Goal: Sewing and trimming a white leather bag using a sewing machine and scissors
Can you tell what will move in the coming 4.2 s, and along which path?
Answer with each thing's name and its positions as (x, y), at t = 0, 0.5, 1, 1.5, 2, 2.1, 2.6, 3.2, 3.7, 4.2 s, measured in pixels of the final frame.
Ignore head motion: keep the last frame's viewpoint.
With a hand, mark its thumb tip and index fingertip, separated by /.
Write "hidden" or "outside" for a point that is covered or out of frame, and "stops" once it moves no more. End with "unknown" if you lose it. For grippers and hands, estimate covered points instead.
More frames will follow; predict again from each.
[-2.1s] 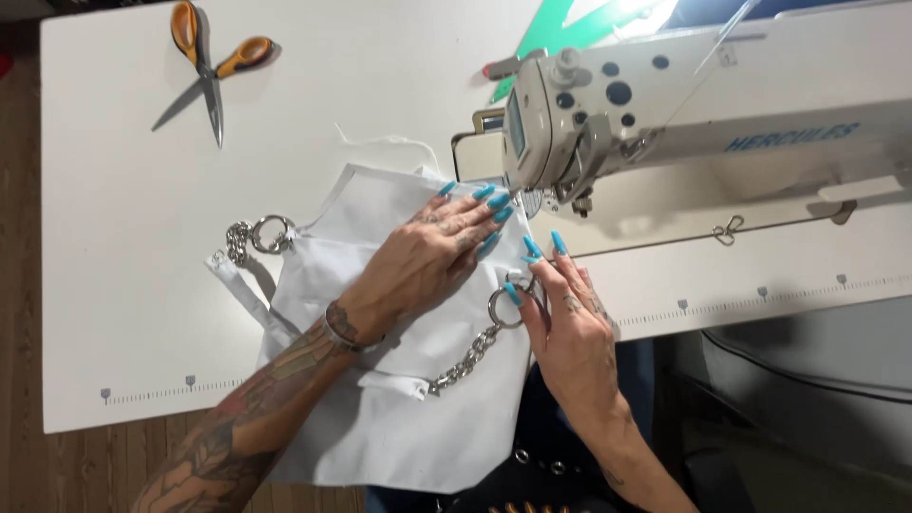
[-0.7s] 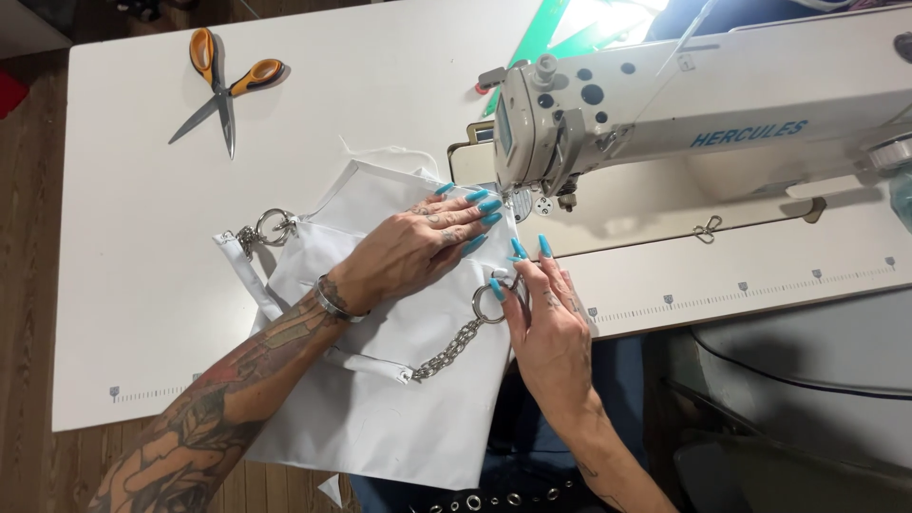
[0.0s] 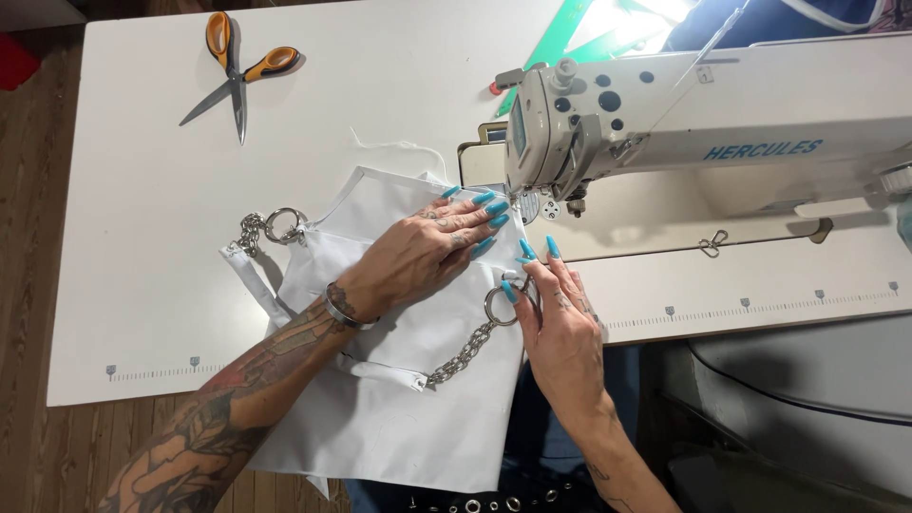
left hand: (478, 247)/(503, 226) (479, 252)/(500, 229) (515, 315)/(529, 281) (510, 310)/(523, 285) (522, 302)/(545, 266) (524, 303)/(550, 263) (518, 292)/(522, 264) (512, 300)/(518, 273) (504, 305)/(513, 275) (503, 306)/(513, 275)
right hand: (513, 291)/(527, 262) (515, 296)/(528, 267) (568, 318)/(568, 295) (569, 293)/(545, 275) (587, 308)/(557, 288) (587, 308)/(558, 288) (598, 295)/(586, 274) (766, 245)/(791, 227) (765, 256)/(791, 233) (770, 260)/(795, 238)

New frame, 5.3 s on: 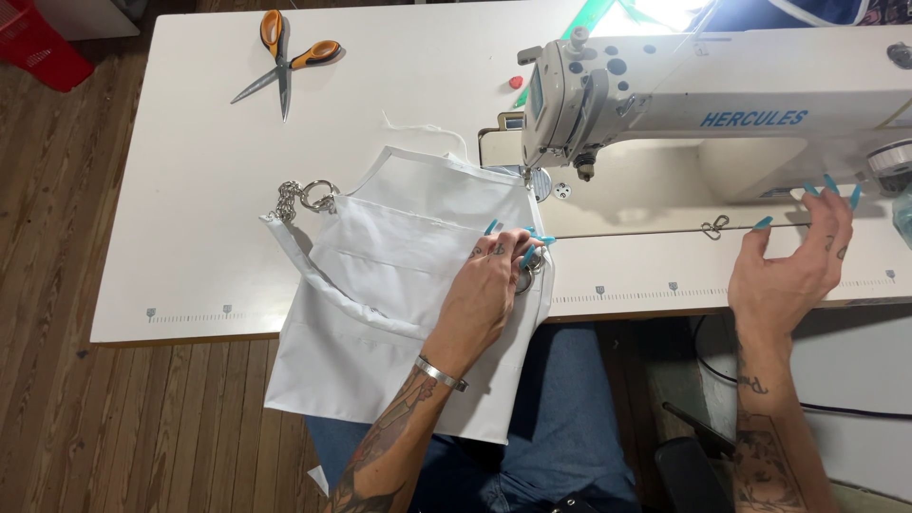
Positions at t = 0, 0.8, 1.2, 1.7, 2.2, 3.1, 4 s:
white leather bag with chain handle: (412, 291) (409, 286) (403, 287) (395, 282) stops
left hand: (518, 264)/(531, 241) (515, 252)/(523, 242) (509, 257)/(518, 244) (497, 260)/(511, 241) stops
right hand: (773, 232)/(803, 197) (764, 237)/(767, 211) (769, 236)/(779, 208) (770, 236)/(784, 209) (769, 237)/(781, 208) (767, 239)/(800, 197) (767, 241)/(801, 199)

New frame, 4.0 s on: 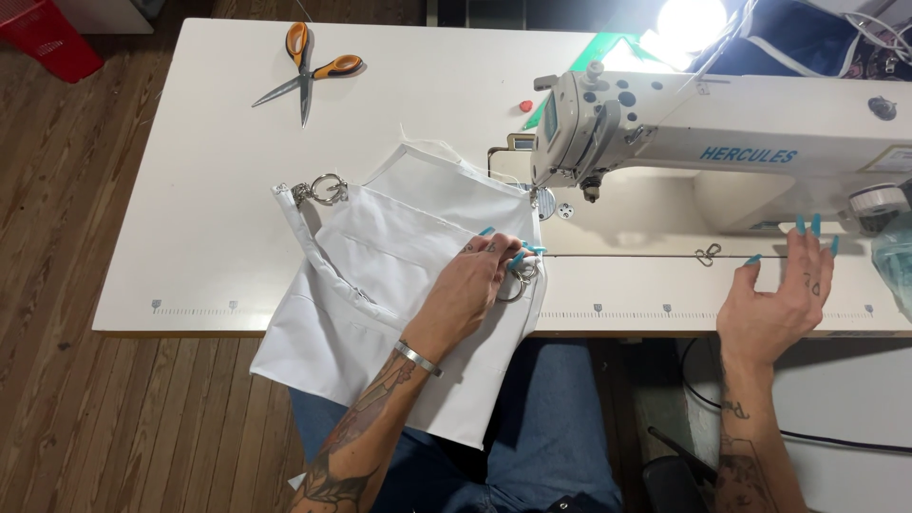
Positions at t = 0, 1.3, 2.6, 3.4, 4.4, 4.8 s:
white leather bag with chain handle: (406, 288) (407, 267) (407, 251) (415, 242) (406, 223) (407, 214)
left hand: (503, 266)/(518, 252) (499, 234)/(509, 225) (496, 223)/(507, 211) (530, 273)/(531, 223) (520, 273)/(520, 250) (509, 268)/(532, 231)

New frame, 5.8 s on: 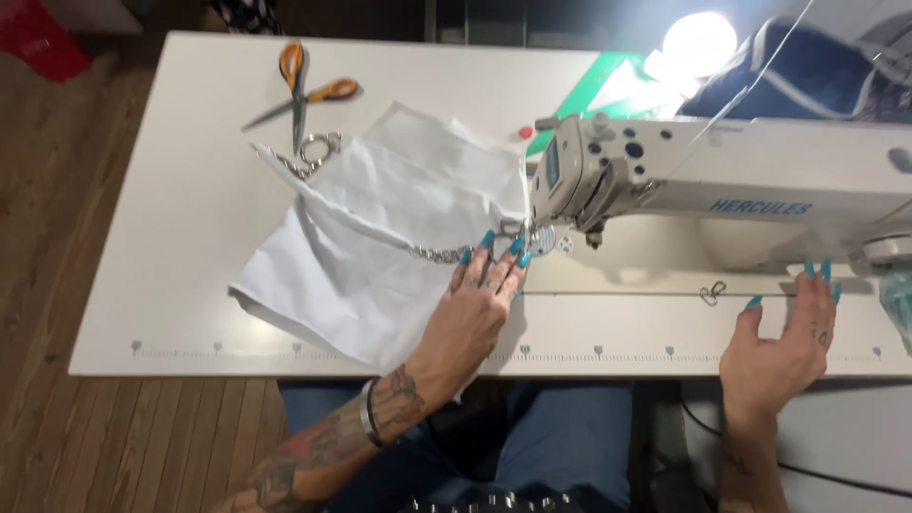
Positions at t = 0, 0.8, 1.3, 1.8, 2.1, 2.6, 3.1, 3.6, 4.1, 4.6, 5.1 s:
white leather bag with chain handle: (389, 242) (366, 305) (322, 323) (315, 318) (326, 343) (377, 414) (385, 445) (382, 435) (365, 435) outside (218, 84)
left hand: (488, 302)/(521, 260) (488, 380)/(502, 326) (445, 372)/(458, 316) (282, 296)/(222, 259) (252, 347)/(175, 348) (257, 388)/(194, 349) (381, 374)/(373, 348) (395, 332)/(387, 331) (281, 380)/(271, 400) outside (86, 74)/(80, 88)
right hand: (764, 305)/(805, 274) (525, 398)/(523, 395) (516, 381)/(518, 377) (463, 405)/(464, 396) (409, 414)/(400, 407) (472, 464)/(475, 462) (513, 452)/(508, 432) (426, 286)/(446, 314) (420, 278)/(448, 303) (419, 399)/(446, 358) (486, 396)/(512, 360)

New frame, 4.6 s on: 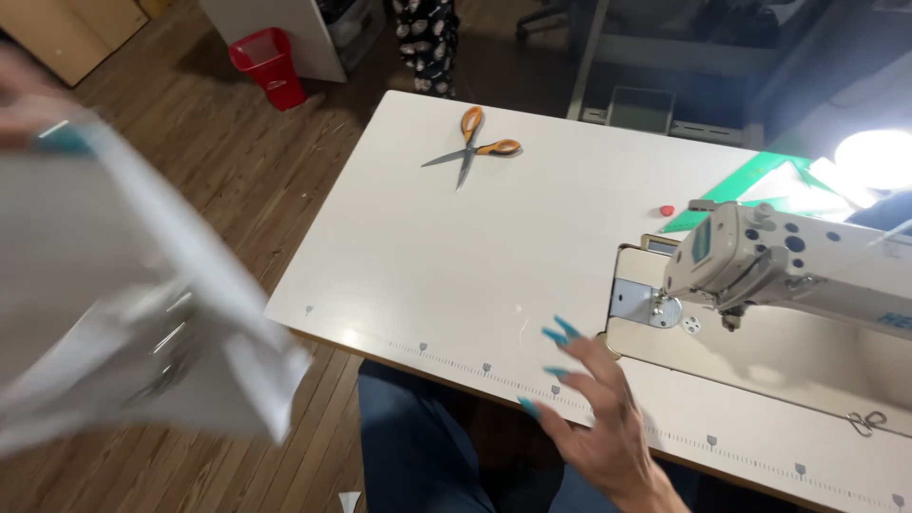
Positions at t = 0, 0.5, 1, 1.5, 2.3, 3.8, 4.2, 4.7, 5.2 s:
white leather bag with chain handle: (121, 299) (414, 124) (426, 188) (293, 229) (362, 504) outside outside hidden hidden
left hand: (109, 70)/(102, 66) (336, 105)/(328, 114) (333, 191)/(327, 195) (18, 100)/(97, 140) (299, 459)/(256, 414) outside/(431, 508) outside unknown
right hand: (531, 407)/(567, 375) (585, 432)/(619, 405) (559, 385)/(591, 343) (400, 226)/(421, 266) (484, 438)/(477, 450) outside (711, 490)/(709, 441) (489, 390)/(508, 327) outside

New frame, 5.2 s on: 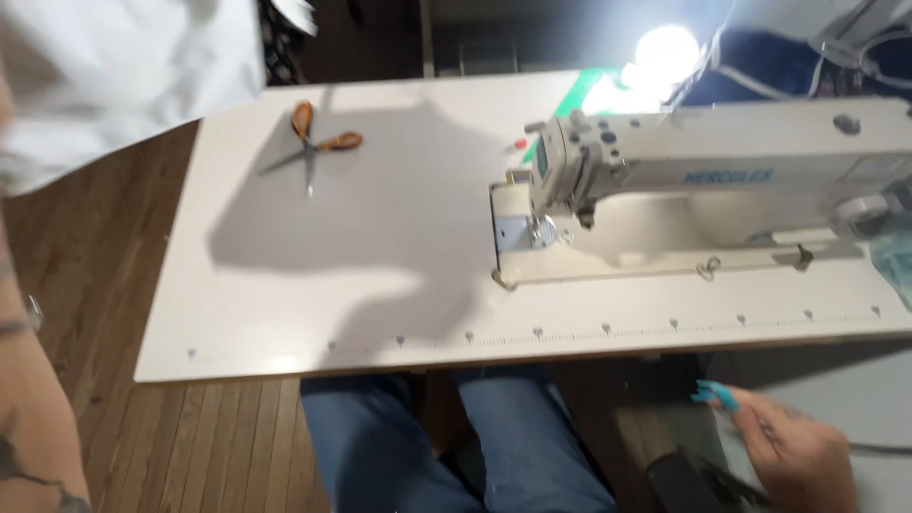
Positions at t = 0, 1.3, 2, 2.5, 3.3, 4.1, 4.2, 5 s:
right hand: (731, 409)/(717, 392) (676, 380)/(677, 370) (554, 231)/(556, 237) (579, 325)/(584, 332) (654, 339)/(640, 347) (573, 285)/(563, 303) (557, 334)/(553, 351) (582, 281)/(581, 284)

